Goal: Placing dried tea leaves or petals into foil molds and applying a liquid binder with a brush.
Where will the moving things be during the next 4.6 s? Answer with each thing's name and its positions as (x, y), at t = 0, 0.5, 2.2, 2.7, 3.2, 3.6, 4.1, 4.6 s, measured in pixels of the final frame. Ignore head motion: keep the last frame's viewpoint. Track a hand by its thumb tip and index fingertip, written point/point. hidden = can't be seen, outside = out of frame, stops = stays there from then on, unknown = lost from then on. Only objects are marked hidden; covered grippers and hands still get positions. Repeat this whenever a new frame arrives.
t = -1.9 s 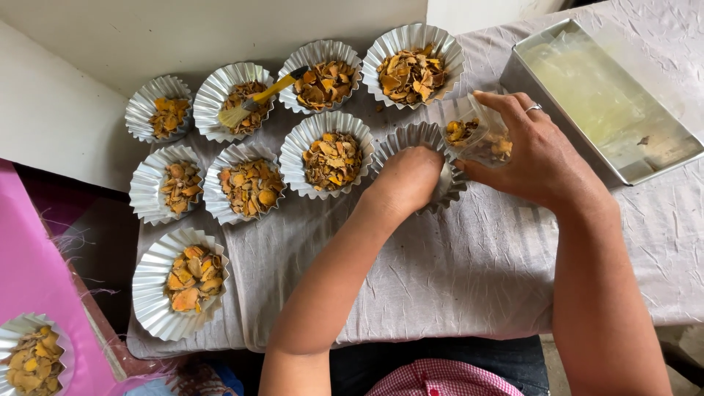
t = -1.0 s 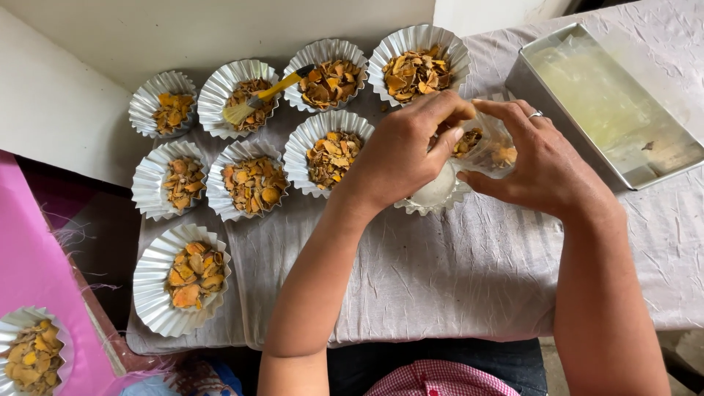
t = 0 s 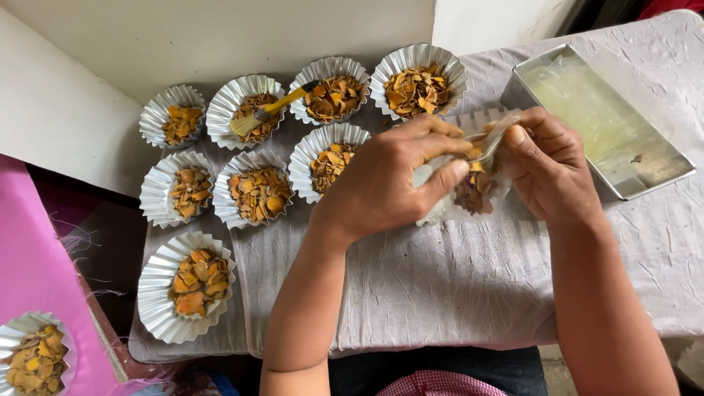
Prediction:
yellow-handled brush: (274, 107) (274, 107) (274, 107) (274, 107) (274, 107) (281, 106) (264, 95) (221, 106)
fluted foil mold: (433, 198) (433, 198) (380, 193) (412, 192) (429, 187) (394, 178) stops
left hand: (466, 170)/(471, 147) (461, 167)/(457, 167) (426, 209)/(427, 204) (431, 242)/(434, 232) (442, 221)/(450, 209) (273, 135)/(259, 104) (258, 122)/(245, 93) (256, 133)/(251, 136)
right hand: (516, 135)/(498, 132) (502, 153)/(480, 129) unknown

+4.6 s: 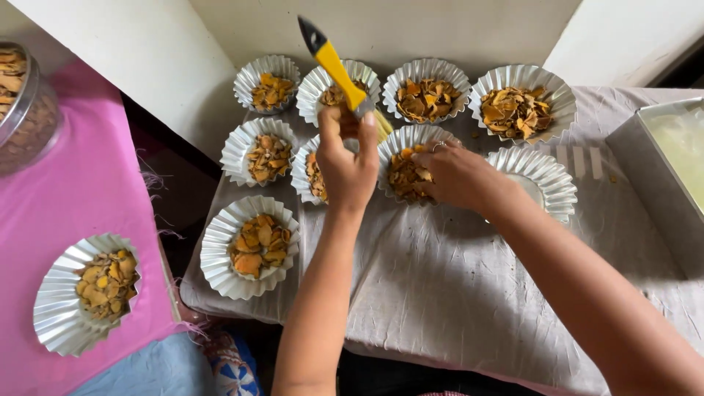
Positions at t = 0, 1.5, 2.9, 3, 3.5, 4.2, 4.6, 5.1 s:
yellow-handled brush: (345, 81) (389, 148) (426, 168) (421, 166) (418, 169) (417, 162) (418, 162) (433, 170)
fluted foil mold with dried pieces: (418, 164) (439, 164) (471, 186) stops
left hand: (373, 114)/(362, 116) (423, 146)/(411, 136) (458, 173)/(449, 163) (451, 168)/(441, 161) (451, 170)/(442, 165) (445, 164)/(438, 157) (445, 165)/(437, 157) (460, 175)/(453, 168)
right hand: (419, 189)/(417, 165) (472, 156)/(462, 146) (503, 186)/(505, 174) (475, 198)/(486, 185) (498, 174)/(488, 172) (491, 185)/(491, 173) (466, 190)/(470, 188) (502, 172)/(493, 171)

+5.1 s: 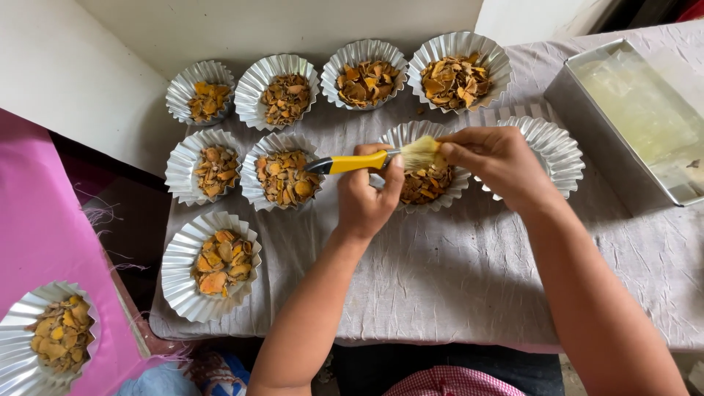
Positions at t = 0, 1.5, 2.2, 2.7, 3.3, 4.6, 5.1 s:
yellow-handled brush: (372, 161) (366, 158) (355, 154) (371, 161) (356, 156) (352, 158) (351, 154)
left hand: (402, 160)/(396, 154) (394, 158)/(387, 151) (386, 151)/(377, 144) (404, 161)/(396, 155) (387, 154)/(379, 148) (387, 159)/(380, 152) (382, 152)/(374, 145)
right hand: (441, 150)/(435, 150) (435, 159)/(432, 142) (425, 189)/(430, 179) (436, 162)/(437, 147) (468, 165)/(461, 147) (472, 148)/(470, 138) (433, 175)/(426, 159)

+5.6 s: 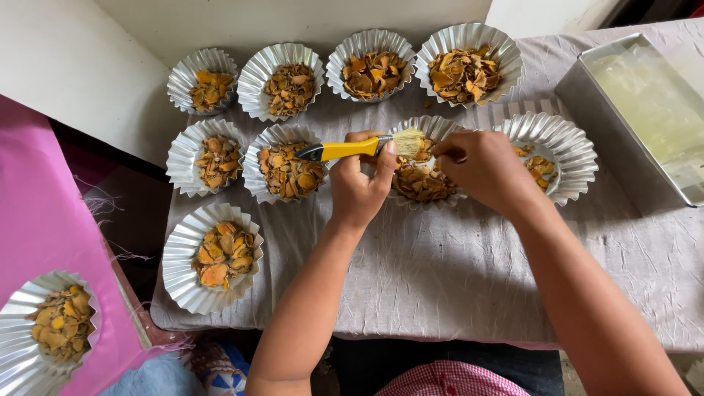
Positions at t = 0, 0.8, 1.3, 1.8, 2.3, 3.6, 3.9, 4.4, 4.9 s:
yellow-handled brush: (361, 147) (365, 149) (367, 148) (358, 156) (377, 154) (357, 155) (358, 158) (370, 153) (370, 152)
left hand: (391, 146)/(382, 139) (396, 148)/(387, 143) (396, 144)/(388, 141) (395, 154)/(390, 148) (408, 154)/(402, 147) (393, 152)/(390, 145) (393, 155)/(391, 145) (399, 154)/(392, 145) (399, 152)/(392, 143)
right hand: (443, 163)/(436, 158) (510, 148)/(503, 142) (426, 178)/(426, 171) (440, 157)/(438, 137) (448, 152)/(446, 140) (444, 160)/(432, 149) (448, 156)/(436, 142) (525, 151)/(513, 144) (466, 175)/(460, 166)

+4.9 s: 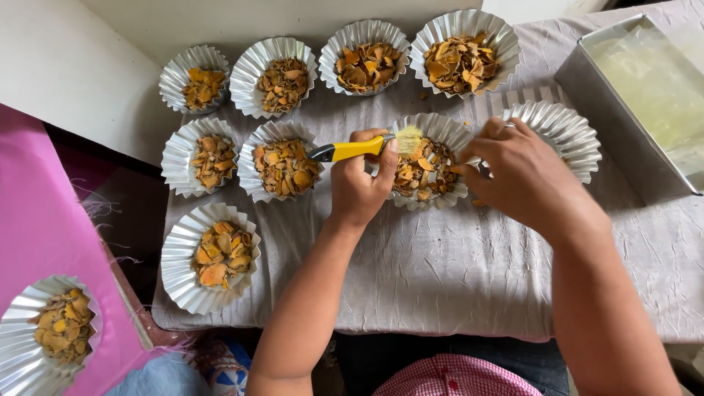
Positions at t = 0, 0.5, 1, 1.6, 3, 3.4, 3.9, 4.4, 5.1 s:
yellow-handled brush: (364, 147) (367, 147) (368, 148) (374, 153) (371, 153) (360, 153) (379, 168) (368, 153) (358, 162)
small dried orange piece: (479, 204) (484, 200) (473, 210) (514, 152) hidden hidden hidden hidden hidden
left hand: (394, 147)/(387, 138) (397, 145)/(387, 134) (399, 149)/(394, 140) (404, 155)/(399, 148) (402, 151)/(395, 141) (394, 143)/(385, 134) (416, 161)/(406, 150) (400, 150)/(394, 141) (396, 152)/(388, 141)
right hand: (464, 169)/(457, 159) (494, 222)/(489, 216) (478, 213)/(470, 210) (522, 156)/(530, 153) (504, 152)/(515, 121) (428, 173)/(442, 177) (460, 140)/(456, 132) (505, 148)/(503, 135) (445, 164)/(449, 164)

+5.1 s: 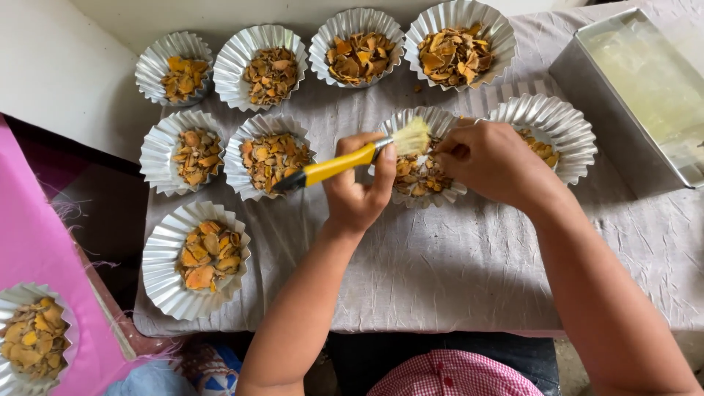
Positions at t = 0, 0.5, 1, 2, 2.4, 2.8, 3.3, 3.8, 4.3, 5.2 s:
yellow-handled brush: (352, 160) (347, 158) (350, 151) (369, 151) (358, 147) (357, 150) (356, 152) (363, 153) stops
left hand: (392, 149)/(384, 137) (380, 149)/(369, 134) (385, 138)/(373, 123) (395, 145)/(387, 133) (386, 139)/(376, 126) (389, 139)/(379, 128) (389, 144)/(384, 135) (393, 148)/(384, 133) (396, 143)/(384, 130) (399, 147)/(392, 137)
right hand: (440, 161)/(444, 161) (520, 143)/(526, 143) (416, 155)/(419, 145) (541, 137)/(542, 144) (416, 174)/(412, 163) (423, 164)/(426, 163) (450, 146)/(448, 146) (523, 139)/(524, 141) (436, 194)/(446, 186) (441, 141)/(438, 120)

